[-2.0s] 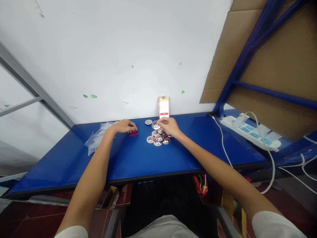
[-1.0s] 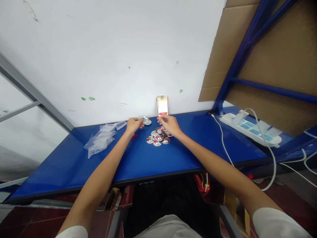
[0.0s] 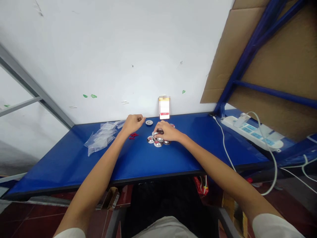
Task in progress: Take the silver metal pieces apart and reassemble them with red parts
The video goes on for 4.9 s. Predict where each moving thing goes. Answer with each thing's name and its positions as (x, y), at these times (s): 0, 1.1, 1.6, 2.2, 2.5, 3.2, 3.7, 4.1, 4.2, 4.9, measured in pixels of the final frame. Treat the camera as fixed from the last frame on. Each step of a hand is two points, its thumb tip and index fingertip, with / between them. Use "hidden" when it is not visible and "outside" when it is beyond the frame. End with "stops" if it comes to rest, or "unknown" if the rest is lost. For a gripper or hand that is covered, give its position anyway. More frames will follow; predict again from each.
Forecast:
silver metal disc: (157, 136) (156, 126) (157, 124) (149, 120) (148, 123) (150, 123) (150, 123) hidden hidden hidden
silver metal disc: (151, 139) (151, 139) (151, 139) (151, 139) (151, 139) (153, 137) (147, 120) (151, 120) (151, 121) (144, 124)
small red part: hidden hidden (155, 124) (131, 134) hidden hidden hidden hidden hidden hidden
left hand: (145, 118)/(144, 124) (156, 125)/(157, 125) (153, 123)/(151, 122) (132, 135)/(129, 134) (133, 130)/(128, 131) (154, 137)/(153, 137) (146, 119)/(146, 120) (149, 120)/(150, 116) (150, 122)/(152, 118) (140, 126)/(140, 126)
right hand: (155, 136)/(155, 134) (156, 122)/(160, 124) (158, 121)/(161, 122) (151, 118)/(151, 118) (150, 121)/(151, 121) (158, 120)/(158, 121) (150, 120)/(149, 115) (152, 119)/(155, 119) (153, 119)/(155, 120) (148, 123)/(148, 125)

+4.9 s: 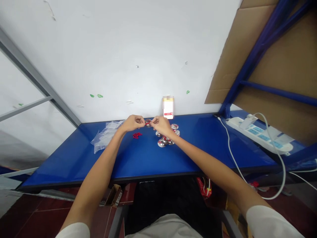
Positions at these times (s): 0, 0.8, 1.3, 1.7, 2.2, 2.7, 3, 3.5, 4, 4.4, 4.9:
silver metal disc: hidden hidden hidden hidden (163, 129) (156, 123) (158, 121) (157, 124) (152, 121) stops
small red part: (146, 124) (133, 132) hidden hidden hidden hidden hidden hidden hidden hidden hidden
left hand: (144, 125)/(144, 125) (133, 133)/(131, 132) (154, 131)/(156, 130) (160, 133)/(161, 132) (159, 131)/(158, 131) (155, 120)/(155, 123) (155, 122)/(156, 119) (155, 126)/(156, 125) (134, 133)/(136, 133) (138, 127)/(137, 128) (153, 131)/(155, 131)
right hand: (152, 123)/(152, 124) (155, 118)/(155, 120) (163, 121)/(161, 122) (167, 127)/(161, 128) (166, 125)/(161, 126) (158, 124)/(157, 126) (160, 121)/(160, 125) (159, 122)/(160, 125) (153, 120)/(155, 123) (158, 117)/(161, 121) (167, 134)/(163, 129)

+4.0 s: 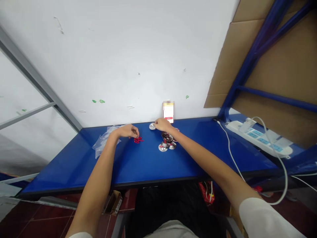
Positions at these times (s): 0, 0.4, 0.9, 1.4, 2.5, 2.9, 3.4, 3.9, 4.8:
silver metal disc: hidden hidden (167, 133) (166, 125) (157, 126) (154, 126) stops
left hand: (136, 137)/(137, 138) (139, 132)/(138, 133) (154, 135)/(156, 135) (155, 131)/(157, 131) (147, 130)/(148, 129) (136, 138)/(136, 138) (140, 132)/(135, 135) (141, 131)/(137, 133) (142, 133)/(138, 134)
right hand: (154, 124)/(156, 127) (159, 121)/(161, 125) (167, 138)/(164, 133) (167, 124)/(163, 125) (160, 126)/(160, 128) (157, 126)/(158, 129) (154, 123)/(157, 124) (164, 112)/(175, 107) (164, 114)/(173, 110)

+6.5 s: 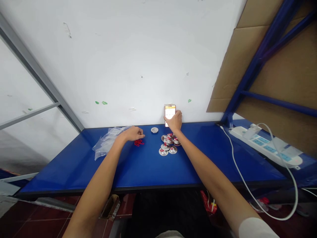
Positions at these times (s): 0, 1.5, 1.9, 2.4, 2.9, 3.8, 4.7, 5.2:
silver metal disc: hidden hidden (166, 136) (163, 136) (162, 135) (160, 135) (158, 131) (157, 130)
left hand: (144, 137)/(141, 138) (151, 133)/(153, 133) (163, 138)/(162, 138) (159, 135)/(159, 136) (159, 134)/(158, 136) (158, 134)/(157, 136) (155, 131)/(155, 132) (156, 130)/(155, 132)
right hand: (166, 117)/(175, 112) (174, 121)/(174, 123) (169, 133)/(164, 133) (164, 133)/(163, 134) (167, 117)/(179, 111) (165, 119)/(176, 113) (169, 125)/(167, 115) (161, 131)/(160, 130)

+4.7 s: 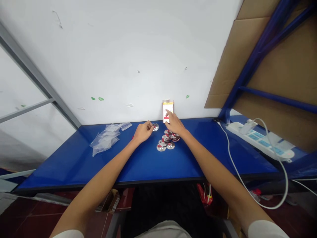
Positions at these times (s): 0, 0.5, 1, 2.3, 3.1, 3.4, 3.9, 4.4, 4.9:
silver metal disc: hidden hidden hidden hidden hidden hidden hidden (167, 131) (157, 126)
small red part: (154, 126) (154, 126) (154, 129) (155, 126) (137, 136) hidden hidden hidden hidden
left hand: (153, 127)/(152, 129) (153, 126)/(152, 128) (153, 130)/(152, 132) (155, 128)/(156, 125) (137, 138)/(135, 138) (139, 131)/(137, 130) (145, 127)/(146, 128) (155, 132)/(157, 134) (158, 128)/(158, 129)
right hand: (167, 121)/(165, 111) (158, 127)/(157, 126) (169, 131)/(165, 131) (154, 127)/(156, 127) (155, 122)/(155, 122) (154, 123)/(153, 124) (158, 125)/(156, 122) (172, 131)/(166, 132) (159, 125)/(157, 125)

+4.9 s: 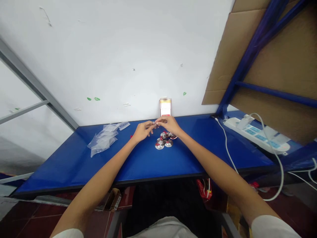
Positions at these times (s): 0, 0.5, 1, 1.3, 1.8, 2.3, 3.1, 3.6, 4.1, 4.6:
silver metal disc: hidden hidden hidden hidden hidden hidden (166, 129) (156, 124) (154, 126) (159, 125)
left hand: (156, 126)/(156, 127) (153, 125)/(152, 126) (135, 133)/(134, 134) (134, 134)/(129, 137) (137, 128)/(132, 133) (138, 124)/(134, 131) (153, 128)/(152, 129) (156, 126)/(156, 124) (156, 128)/(154, 129) (137, 128)/(138, 129)
right hand: (156, 123)/(155, 123) (153, 127)/(150, 122) (159, 121)/(159, 118) (156, 123)/(155, 122) (151, 120)/(150, 120) (156, 121)/(156, 122) (164, 131)/(164, 132) (156, 123)/(158, 123) (154, 130)/(153, 124) (160, 124)/(157, 122)

